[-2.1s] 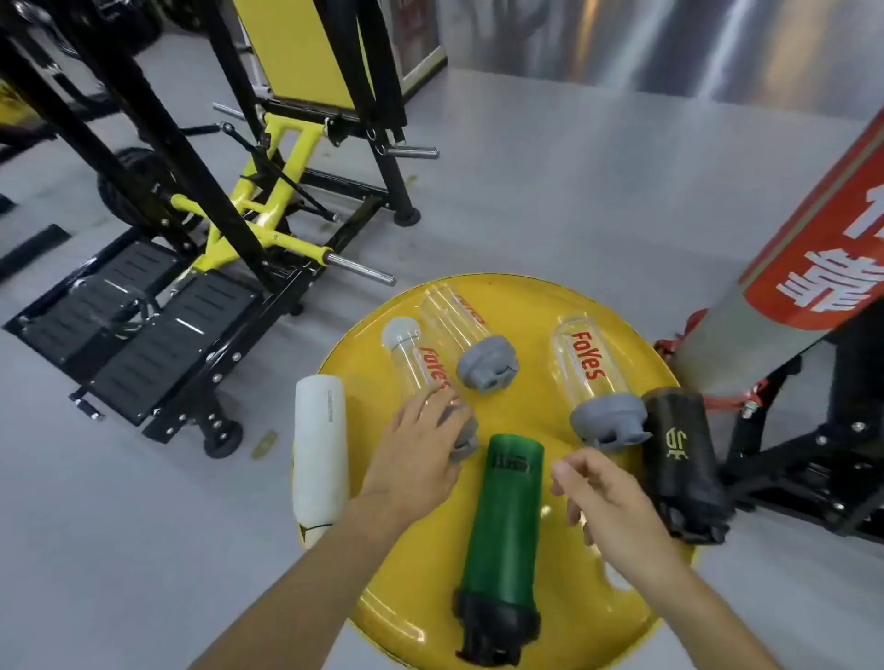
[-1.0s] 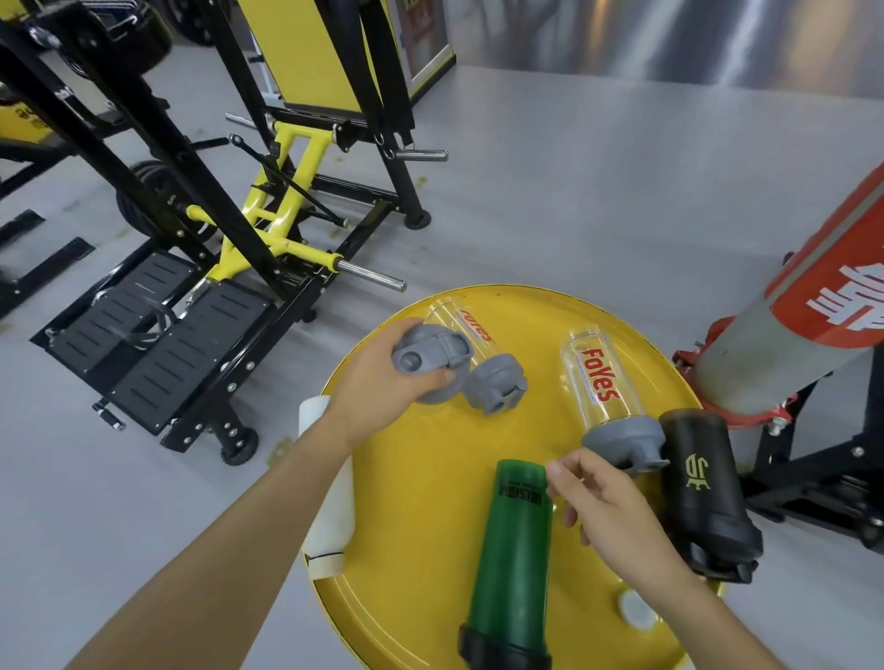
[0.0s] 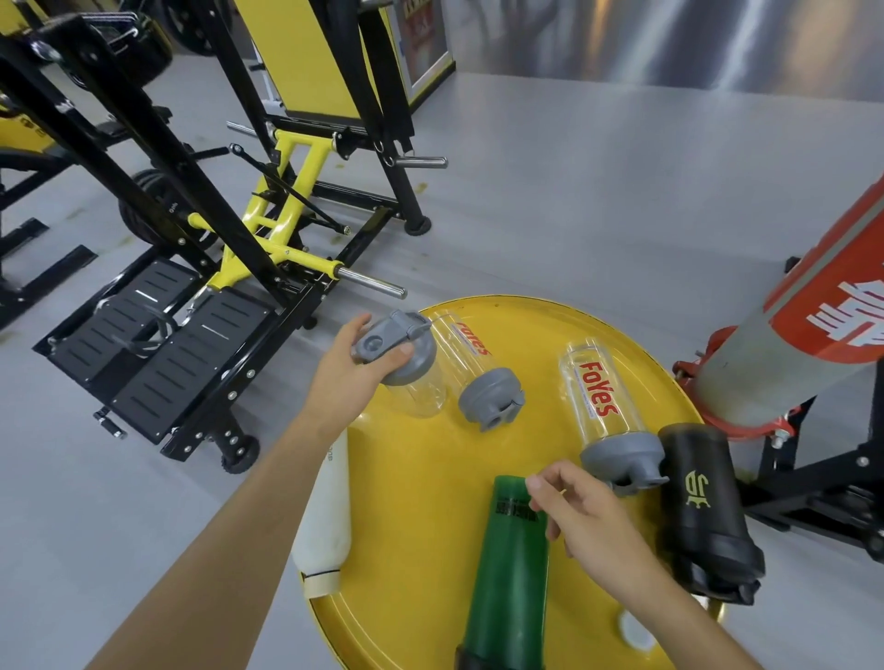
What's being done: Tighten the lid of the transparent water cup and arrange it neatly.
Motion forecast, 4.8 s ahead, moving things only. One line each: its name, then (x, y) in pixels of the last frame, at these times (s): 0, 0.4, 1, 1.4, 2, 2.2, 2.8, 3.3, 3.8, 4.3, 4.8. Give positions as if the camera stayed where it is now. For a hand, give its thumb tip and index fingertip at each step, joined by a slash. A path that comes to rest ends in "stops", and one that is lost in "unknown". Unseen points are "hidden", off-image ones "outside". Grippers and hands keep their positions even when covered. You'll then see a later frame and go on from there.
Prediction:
clear shaker cup with gray lid: (474, 370) (474, 370) (471, 355) (470, 354) (518, 362) (512, 346) (484, 363) (481, 360) (481, 361) (474, 365) (474, 365)
left hand: (408, 348)/(375, 315) (422, 373)/(402, 331) (503, 431)/(520, 385) (484, 415)/(532, 379) (535, 384)/(534, 320) (531, 350)/(519, 298) (493, 311)/(472, 301) (496, 315)/(468, 308) (511, 330)/(473, 299) (558, 348)/(549, 297) (550, 462)/(549, 412)
right hand: (527, 477)/(535, 503) (534, 460)/(537, 474) (543, 454)/(549, 445) (556, 445)/(562, 435) (548, 436)/(556, 428) (544, 436)/(551, 428) (546, 447)/(553, 438) (537, 450)/(545, 440) (536, 457)/(544, 448) (553, 457)/(560, 446) (586, 491)/(601, 416)

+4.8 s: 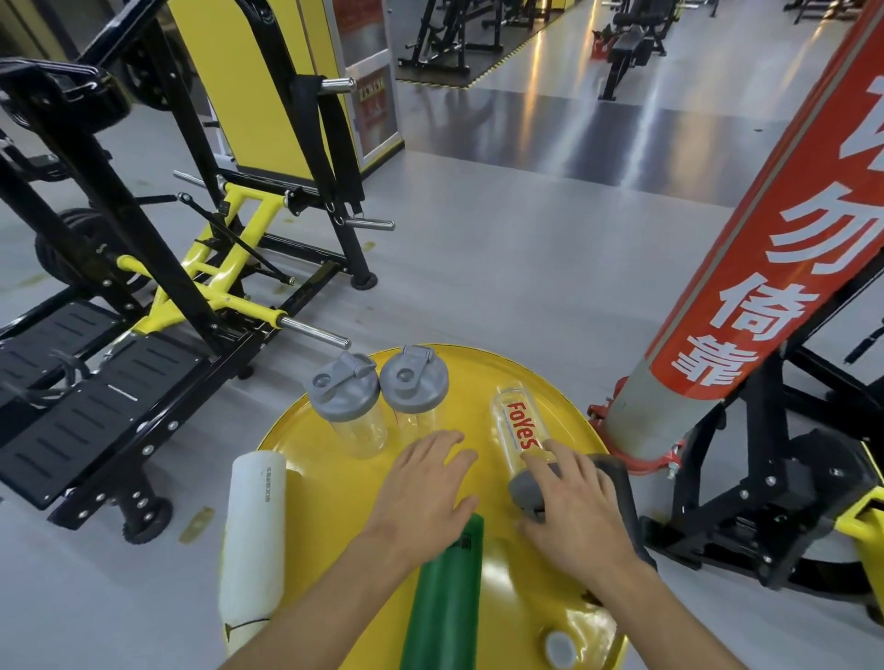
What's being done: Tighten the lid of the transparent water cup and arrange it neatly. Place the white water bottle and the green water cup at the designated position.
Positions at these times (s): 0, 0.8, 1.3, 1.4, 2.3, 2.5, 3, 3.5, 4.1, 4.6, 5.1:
clear shaker cup with gray lid: (526, 445) (510, 447) (502, 419) (499, 415) (482, 395) stops
white water bottle: (253, 547) (253, 547) (253, 547) (253, 547) (253, 547) (253, 547) (253, 547) (253, 547) (251, 539) (278, 536) (297, 532)
left hand: (479, 489)/(478, 444) (404, 517)/(392, 476) (401, 516)/(388, 476) (399, 517)/(387, 476) (407, 516)/(395, 480) (409, 518)/(399, 483) (405, 523)/(394, 487) (372, 536)/(363, 502) (227, 611)/(275, 559) (242, 604)/(305, 556) (294, 591)/(331, 528)
right hand: (511, 517)/(523, 448) (499, 494)/(514, 424) (507, 391)/(506, 394) (509, 383)/(503, 387) (501, 351)/(488, 368) (500, 348)/(489, 366) (522, 350)/(494, 373) (489, 464)/(490, 470) (389, 562)/(393, 538) (366, 586)/(372, 561) (382, 581)/(388, 557)

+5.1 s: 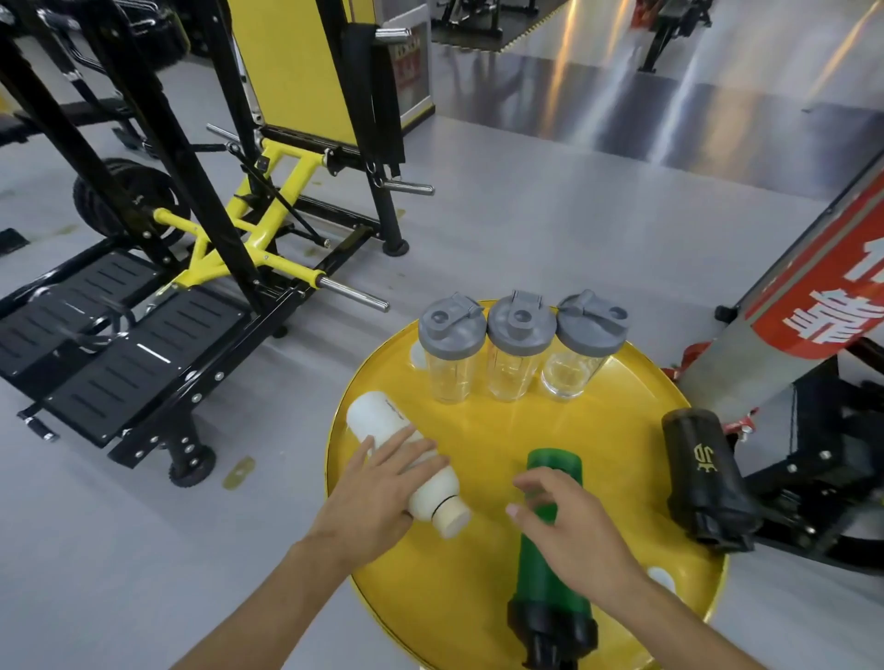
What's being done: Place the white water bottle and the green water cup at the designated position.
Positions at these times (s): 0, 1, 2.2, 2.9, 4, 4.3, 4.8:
white water bottle: (406, 461) (456, 409) (454, 400) stops
green shaker cup with black lid: (551, 560) (551, 560) (551, 560) (531, 550) (544, 421) (540, 412) (530, 400)
left hand: (410, 514)/(446, 458) (487, 419)/(447, 361) (480, 459)/(432, 409) (475, 478)/(451, 450) (480, 468)/(474, 457) (488, 464)/(484, 452) (486, 470)/(482, 459)
right hand: (508, 505)/(511, 484) (522, 498)/(524, 476) (557, 500)/(540, 463) (565, 545)/(509, 499) (525, 472)/(555, 401) (514, 461)/(540, 396) (502, 450)/(533, 384)

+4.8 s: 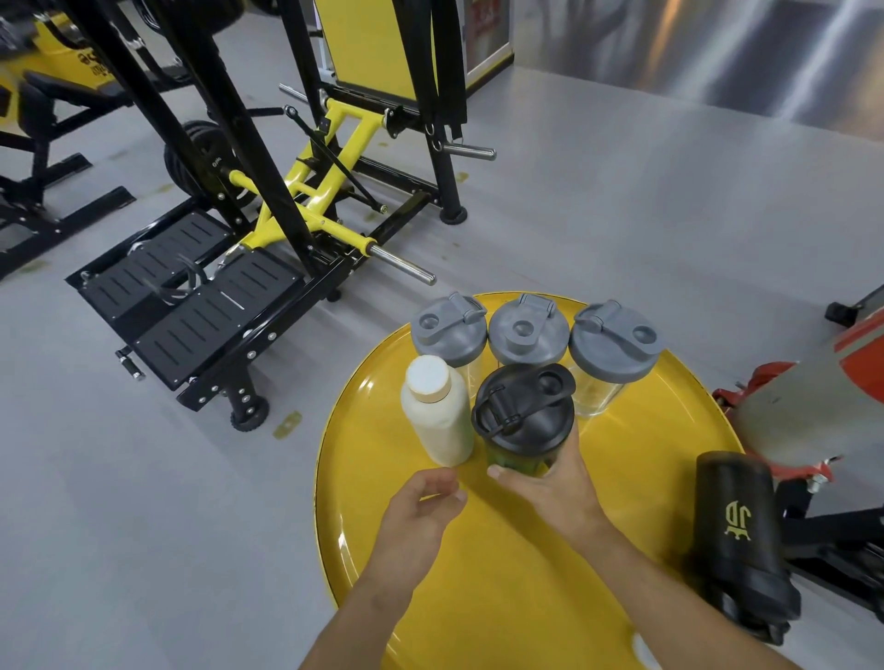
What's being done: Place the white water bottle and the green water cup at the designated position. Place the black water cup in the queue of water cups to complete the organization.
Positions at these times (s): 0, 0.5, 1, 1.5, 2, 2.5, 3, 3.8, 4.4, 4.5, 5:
black shaker cup with yellow logo: (742, 541) (742, 541) (742, 541) (742, 541) (739, 545) (656, 527) (627, 520) (623, 462) (609, 444) (608, 444) (599, 440)
left hand: (464, 493)/(463, 480) (468, 500)/(467, 487) (479, 504)/(479, 491) (525, 515)/(526, 499) (555, 517)/(556, 506) (551, 514)/(551, 505) (538, 521)/(538, 510) (505, 530)/(506, 516) (499, 528)/(499, 517) (498, 528)/(499, 517) (491, 522)/(492, 511)
right hand: (486, 474)/(531, 405) (482, 470)/(531, 406) (497, 478)/(536, 424) (672, 522)/(641, 480) (763, 568)/(695, 481) (684, 557)/(640, 477) (623, 556)/(630, 462) (579, 508)/(619, 443) (567, 488)/(618, 436) (566, 485)/(616, 433) (556, 478)/(608, 427)

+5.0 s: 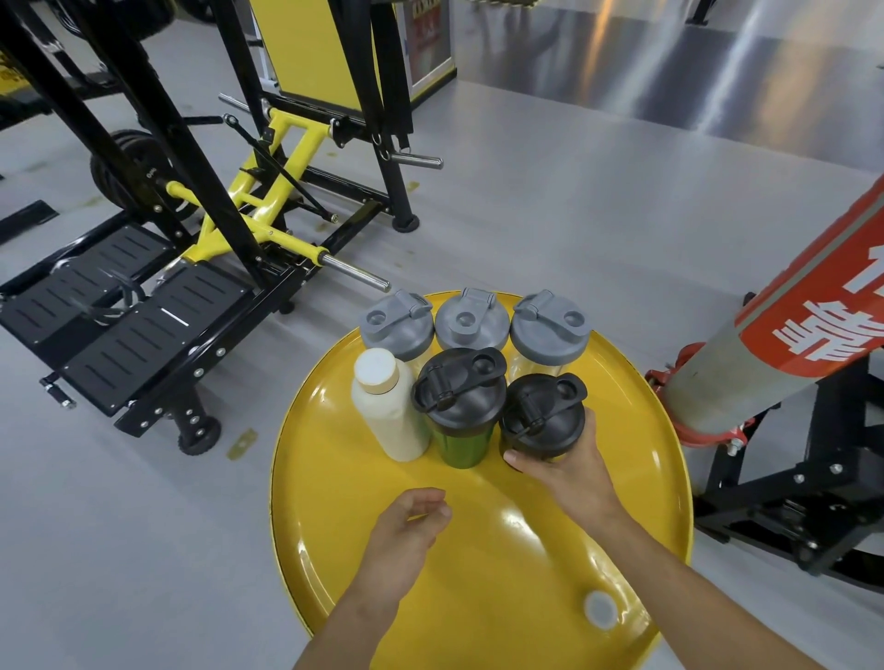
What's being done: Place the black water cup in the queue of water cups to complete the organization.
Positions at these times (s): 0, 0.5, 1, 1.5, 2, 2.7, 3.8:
left hand: (447, 508)/(447, 498) (411, 485)/(402, 471) (420, 457)/(383, 414) (421, 444)/(387, 405) (420, 448)/(388, 410) (378, 490)/(356, 446) (402, 492)/(391, 453)
right hand: (505, 459)/(550, 407) (521, 488)/(561, 451) (483, 516)/(509, 484) (466, 513)/(487, 484) (470, 517)/(491, 488) (521, 471)/(528, 470) (517, 358)/(528, 301)

